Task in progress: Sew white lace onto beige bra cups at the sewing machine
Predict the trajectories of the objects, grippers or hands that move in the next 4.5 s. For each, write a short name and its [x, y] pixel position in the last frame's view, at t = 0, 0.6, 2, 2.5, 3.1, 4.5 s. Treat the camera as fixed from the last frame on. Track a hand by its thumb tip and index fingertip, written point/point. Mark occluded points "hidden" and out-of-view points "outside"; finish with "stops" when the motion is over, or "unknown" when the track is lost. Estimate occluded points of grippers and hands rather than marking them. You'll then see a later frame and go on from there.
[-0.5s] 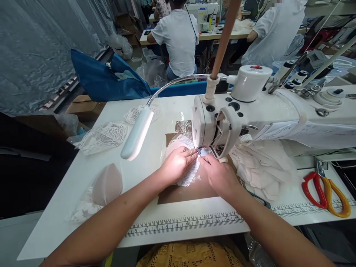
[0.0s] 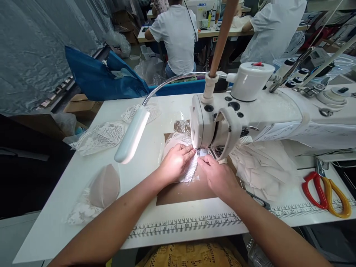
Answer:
beige bra cup with white lace: [181, 156] [169, 160] [110, 181] [100, 187] stops
beige bra cup with white lace: [98, 192] [98, 192] [297, 207] [204, 197] [193, 213] [178, 218]
left hand: [194, 158]/[200, 153] [181, 164]/[181, 152] [139, 218]/[137, 190] [156, 229]/[163, 226] [170, 263]/[182, 231] unknown
right hand: [213, 168]/[200, 163] [209, 168]/[199, 161] [250, 245]/[242, 234] [224, 221]/[231, 224] [196, 252]/[209, 233] [189, 225]/[196, 233]

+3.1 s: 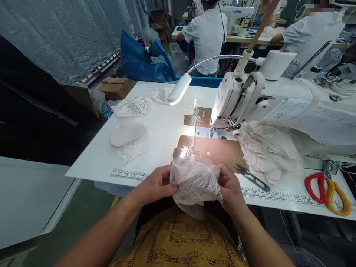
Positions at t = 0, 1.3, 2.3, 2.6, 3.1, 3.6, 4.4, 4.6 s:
beige bra cup with white lace: [196, 183] [182, 184] [195, 188] [193, 189] [195, 189] [191, 185] [190, 140] [191, 139]
right hand: [203, 186]/[214, 181] [199, 171]/[203, 180] [197, 174]/[200, 179] [199, 169]/[200, 176] [201, 165]/[201, 170] [211, 158]/[209, 157] [216, 148]/[209, 150] [215, 149]/[210, 151]

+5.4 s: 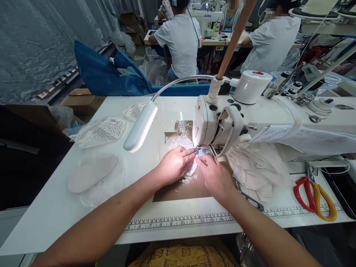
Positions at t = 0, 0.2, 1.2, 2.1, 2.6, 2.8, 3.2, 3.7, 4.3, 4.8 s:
beige bra cup with white lace: [180, 156] [178, 154] [181, 189] [183, 178] [180, 173] [178, 174] [179, 175] [178, 170] stops
left hand: [194, 162]/[198, 156] [192, 159]/[197, 153] [185, 180]/[192, 172] [187, 168]/[197, 158] [192, 175]/[191, 175] [189, 172]/[187, 177] [186, 175]/[189, 176] [189, 181]/[197, 179] [186, 180]/[196, 178] [190, 180]/[198, 174]
right hand: [207, 167]/[196, 159] [208, 167]/[196, 159] [212, 172]/[200, 171] [207, 166]/[199, 159] [214, 171]/[202, 163] [216, 172]/[204, 165] [210, 184]/[200, 182] [214, 187]/[200, 181] [213, 185]/[200, 181] [210, 183]/[199, 180]

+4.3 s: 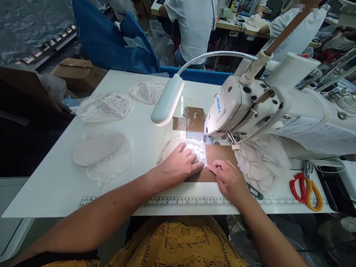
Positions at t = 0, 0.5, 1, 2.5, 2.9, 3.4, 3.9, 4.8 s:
beige bra cup with white lace: [184, 154] [185, 156] [185, 155] [182, 135] [183, 133] [188, 157] [188, 160] [188, 149]
left hand: [193, 165]/[203, 164] [198, 165]/[206, 160] [195, 163]/[203, 156] [192, 145]/[204, 144] [191, 143]/[202, 140] [196, 150]/[192, 151] [200, 154]/[204, 151] [198, 151]/[205, 147]
right hand: [218, 172]/[207, 167] [216, 169]/[205, 166] [216, 169]/[206, 168] [214, 155]/[204, 147] [215, 154]/[204, 145] [217, 155]/[208, 155] [215, 155]/[204, 149] [212, 153]/[203, 148]

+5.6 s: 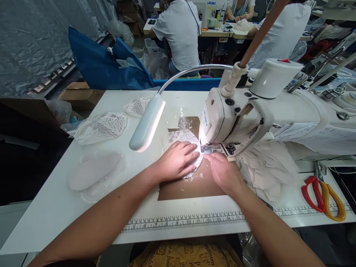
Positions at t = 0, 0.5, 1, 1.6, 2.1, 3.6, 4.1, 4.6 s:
beige bra cup with white lace: [96, 174] [96, 174] [96, 174] [96, 174] [96, 174] [96, 174] [96, 174] [87, 179]
beige bra cup with white lace: [184, 152] [183, 150] [184, 149] [183, 149] [183, 149] [179, 143] [169, 140] [171, 136]
left hand: [196, 166]/[200, 155] [196, 167]/[204, 162] [196, 168]/[203, 158] [197, 166]/[200, 157] [198, 170]/[202, 167] [194, 159]/[199, 154] [184, 150]/[189, 145] [97, 160]/[85, 163]
right hand: [214, 163]/[203, 155] [210, 164]/[201, 160] [210, 167]/[201, 165] [213, 163]/[203, 155] [211, 164]/[202, 161] [212, 165]/[201, 158] [205, 241]/[189, 238] [223, 249]/[207, 238]

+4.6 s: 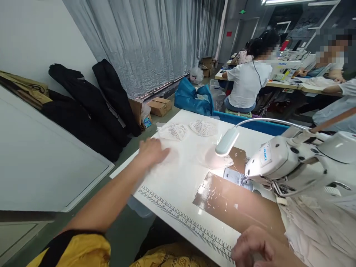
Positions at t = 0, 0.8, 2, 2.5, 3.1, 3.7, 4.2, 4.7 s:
beige bra cup with white lace: [160, 157] [221, 203] [222, 195] [220, 195] [220, 191] [220, 189] [222, 186] [223, 183]
left hand: [171, 149]/[164, 148] [233, 176]/[236, 175] [236, 190]/[240, 188] [238, 199]/[239, 195] [237, 191]/[239, 186] [235, 188]/[244, 191] [233, 186]/[246, 188] [236, 185]/[245, 185]
right hand: outside/[235, 262] [245, 207]/[241, 212] [252, 196]/[245, 189] [254, 200]/[243, 192] [252, 199]/[242, 185] [251, 200]/[241, 189] [252, 197]/[242, 185] [254, 202]/[242, 189]

